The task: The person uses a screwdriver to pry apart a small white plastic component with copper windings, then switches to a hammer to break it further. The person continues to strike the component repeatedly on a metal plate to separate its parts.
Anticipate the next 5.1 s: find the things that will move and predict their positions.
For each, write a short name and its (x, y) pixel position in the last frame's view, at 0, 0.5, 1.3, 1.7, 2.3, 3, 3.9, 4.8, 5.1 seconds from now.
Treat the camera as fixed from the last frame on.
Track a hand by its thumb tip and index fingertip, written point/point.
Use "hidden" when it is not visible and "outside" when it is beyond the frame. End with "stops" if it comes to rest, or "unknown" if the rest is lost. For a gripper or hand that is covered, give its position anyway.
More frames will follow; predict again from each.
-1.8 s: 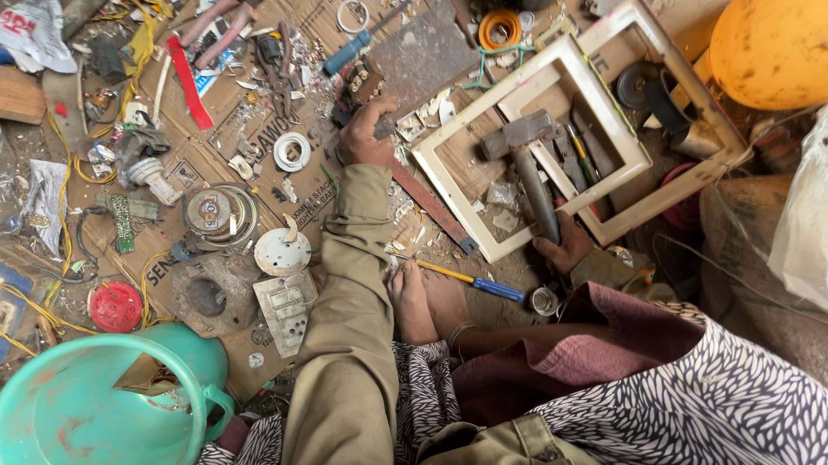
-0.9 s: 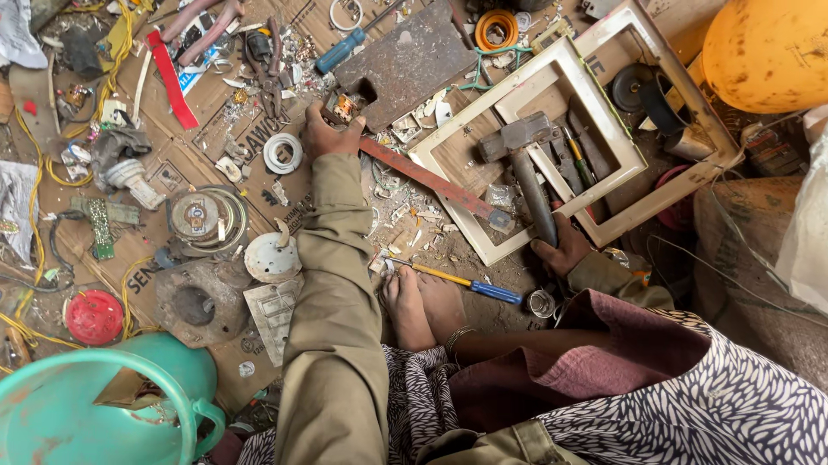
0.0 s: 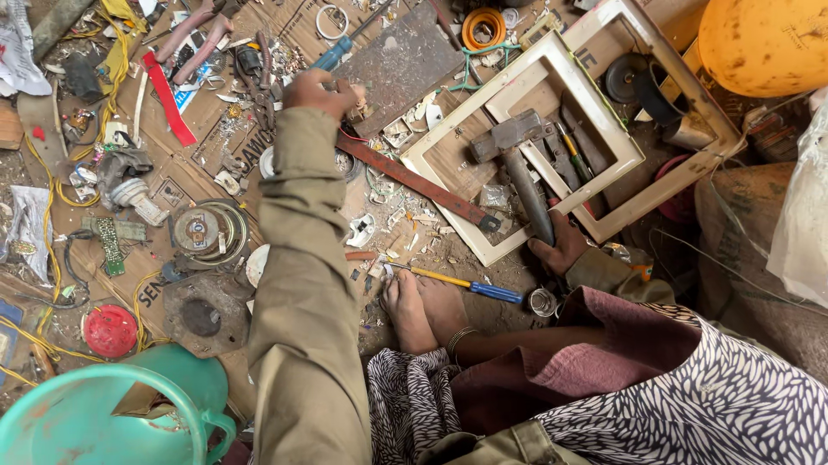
steel chisel: (330, 87) (308, 6) (330, 53) (244, 60) (310, 133) (332, 121) hidden (370, 144) (380, 146)
small transformer with copper windings: (354, 98) hidden hidden hidden (331, 128) (346, 102) (354, 98) stops
left hand: (361, 92)/(335, 89) (324, 5)/outside (336, 47)/(319, 30) (288, 74)/(276, 69) (331, 136)/(320, 118) (354, 112)/(312, 67) (355, 115)/(335, 100) (374, 147)/(378, 136) (391, 155)/(403, 161)

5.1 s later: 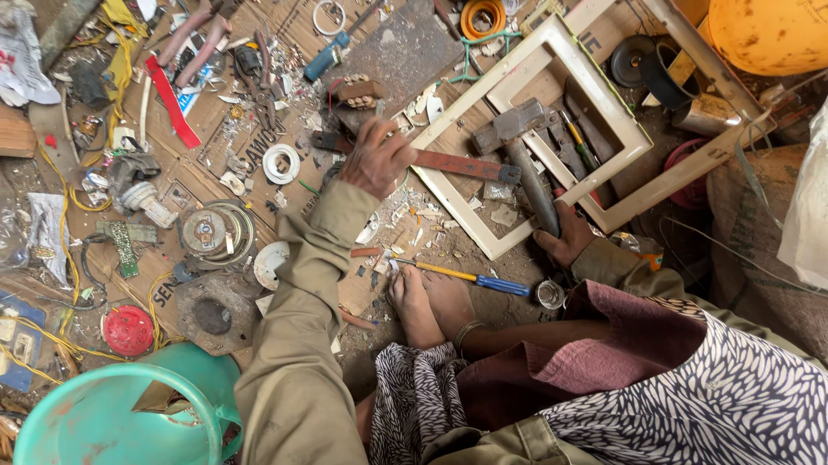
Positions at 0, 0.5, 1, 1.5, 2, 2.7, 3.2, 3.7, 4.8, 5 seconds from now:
metal-handled hammer: (523, 161) (524, 159) (521, 160) (523, 160) (517, 158) (538, 122) (459, 142) (525, 160) (535, 172) (533, 171)
steel chisel: (383, 137) (361, 143) (384, 110) (386, 117) (369, 67) (378, 90) (371, 91) (316, 98) (349, 85) (340, 70)
left hand: (395, 146)/(407, 152) (383, 171)/(388, 176) (397, 150)/(406, 147) (390, 108)/(386, 82) (380, 78)/(366, 41) (395, 99)/(389, 68) (390, 104)/(378, 71) (338, 109)/(331, 91) (369, 103)/(355, 90) (362, 80)/(353, 70)
right hand: (535, 234)/(543, 210) (538, 231)/(548, 207) (537, 234)/(547, 209) (539, 234)/(551, 208) (535, 234)/(548, 204) (572, 235)/(582, 206) (536, 221)/(538, 186) (563, 245)/(572, 211) (558, 248)/(564, 229) (557, 246)/(564, 226)

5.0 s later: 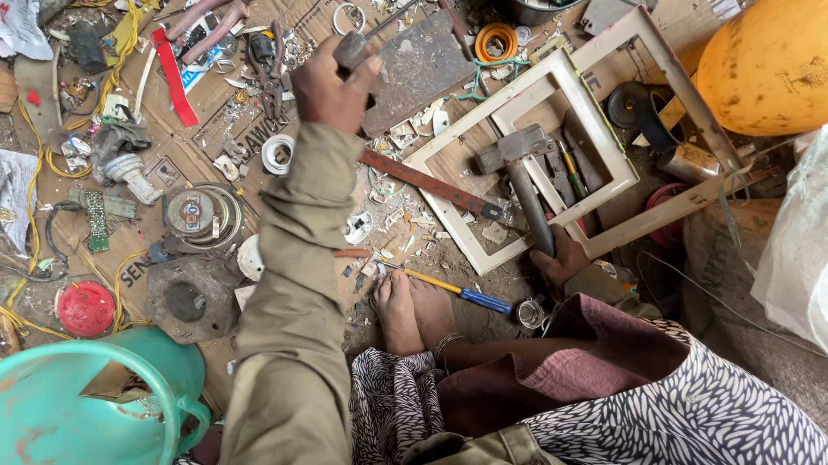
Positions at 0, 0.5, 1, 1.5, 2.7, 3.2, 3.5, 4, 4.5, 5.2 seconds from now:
metal-handled hammer: (520, 181) (520, 184) (674, 78) (686, 63) (538, 193) stops
steel chisel: (352, 54) (420, 61) (400, 83) (402, 77) hidden hidden (219, 112) (308, 181) (307, 216) (313, 220)
small transformer with copper windings: (367, 70) (362, 72) (369, 86) (374, 88) hidden hidden hidden (354, 149) (395, 106) (375, 106)
left hand: (372, 66)/(364, 56) (416, 61)/(411, 48) (439, 80)/(435, 72) (429, 78)/(425, 55) (191, 109)/(155, 119) (239, 102)/(201, 101) (234, 107)/(225, 118) (297, 145)/(324, 166) (268, 169)/(285, 168) (283, 188)/(284, 178)
right hand: (535, 255)/(542, 238) (535, 256)/(543, 239) (638, 219)/(658, 192) (622, 217)/(653, 203) (584, 238)/(586, 212) (419, 170)/(413, 135) (381, 173)/(361, 135) (366, 158)/(325, 86) (416, 122)/(388, 93) (393, 127)/(374, 77)

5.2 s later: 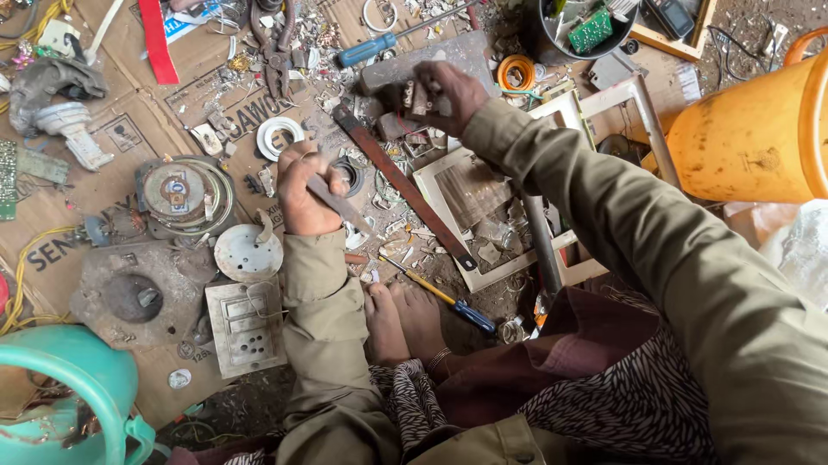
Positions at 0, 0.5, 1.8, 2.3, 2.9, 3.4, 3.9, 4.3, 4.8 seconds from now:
metal-handled hammer: (537, 222) (537, 222) (537, 222) (537, 222) (537, 222) (537, 222) (531, 175) (566, 155) (504, 127)
steel chisel: (335, 201) (347, 156) (461, 46) (452, 47) (451, 57) (450, 70) (439, 55) (433, 81) (437, 85)
small transformer with copper windings: (419, 98) (413, 105) (401, 100) (409, 98) (415, 81) hidden hidden hidden hidden
left hand: (310, 159)/(311, 148) (342, 147)/(318, 124) (405, 128)/(389, 71) (409, 123)/(411, 72) (415, 120)/(420, 77) (436, 89)/(435, 69) (450, 80)/(436, 68) (438, 95)/(435, 77) (447, 84)/(456, 77)
right hand: (427, 124)/(426, 70) (421, 122)/(409, 67) (446, 68)/(456, 15) (446, 70)/(445, 36) (446, 82)/(450, 49) (451, 87)/(470, 26) (523, 232)/(545, 212) (567, 214)/(564, 213) (529, 183)/(527, 192)

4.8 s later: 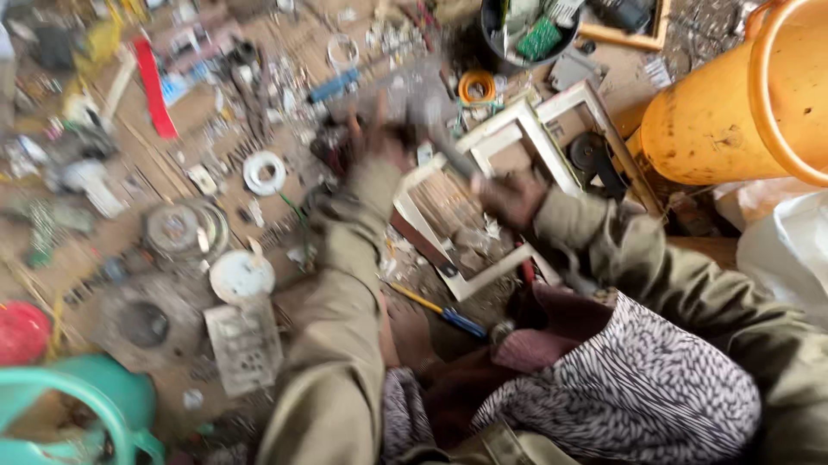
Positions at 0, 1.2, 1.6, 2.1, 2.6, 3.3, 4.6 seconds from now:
metal-handled hammer: (442, 142) (484, 170) (476, 171) (475, 218) (475, 218) (475, 218) (500, 162)
steel chisel: (391, 110) (393, 95) (413, 114) (406, 107) (403, 109) (415, 109) (420, 117)
small transformer with copper windings: hidden hidden hidden (391, 126) (374, 136) (389, 124) hidden
left hand: (399, 107)/(407, 99) (394, 113)/(384, 88) (397, 129)/(395, 107) (404, 133)/(393, 100) (373, 145)/(373, 110) (385, 139)/(392, 100) (430, 130)/(421, 103)
right hand: (480, 188)/(484, 196) (491, 211)/(495, 218) (485, 223)/(499, 216) (405, 126)/(396, 93) (404, 109)/(404, 76) (411, 114)/(430, 84) (543, 234)/(542, 227)

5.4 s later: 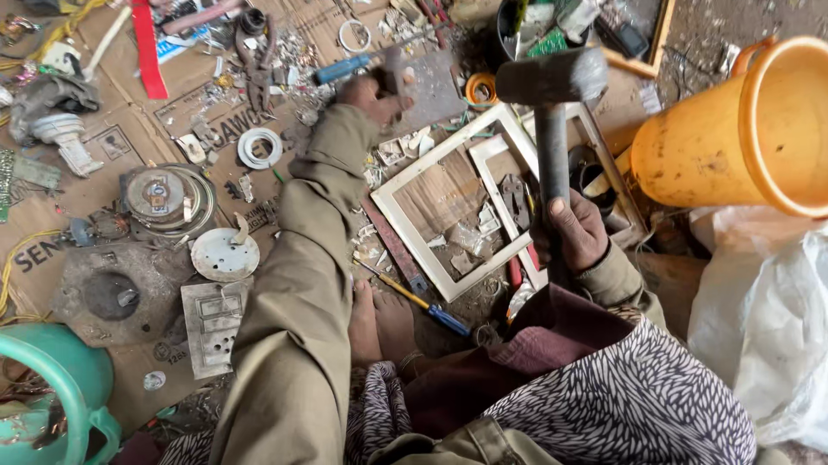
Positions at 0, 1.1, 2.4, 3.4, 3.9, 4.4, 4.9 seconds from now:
metal-handled hammer: (551, 116) (486, 167) (469, 211) stops
steel chisel: (392, 75) (367, 59) (343, 84) (323, 104) (357, 112) (335, 117) (351, 138)
small transformer with copper windings: hidden (387, 113) (367, 106) (361, 104) (375, 112) (376, 110) (376, 104)
left hand: (409, 104)/(406, 85) (392, 77)/(386, 69) (360, 112)/(347, 87) (346, 113)/(331, 102) (364, 128)/(359, 102) (352, 121)/(337, 99) (369, 137)/(373, 126)
right hand: (559, 203)/(543, 216) (501, 230)/(497, 242) (480, 254)/(477, 253) stops

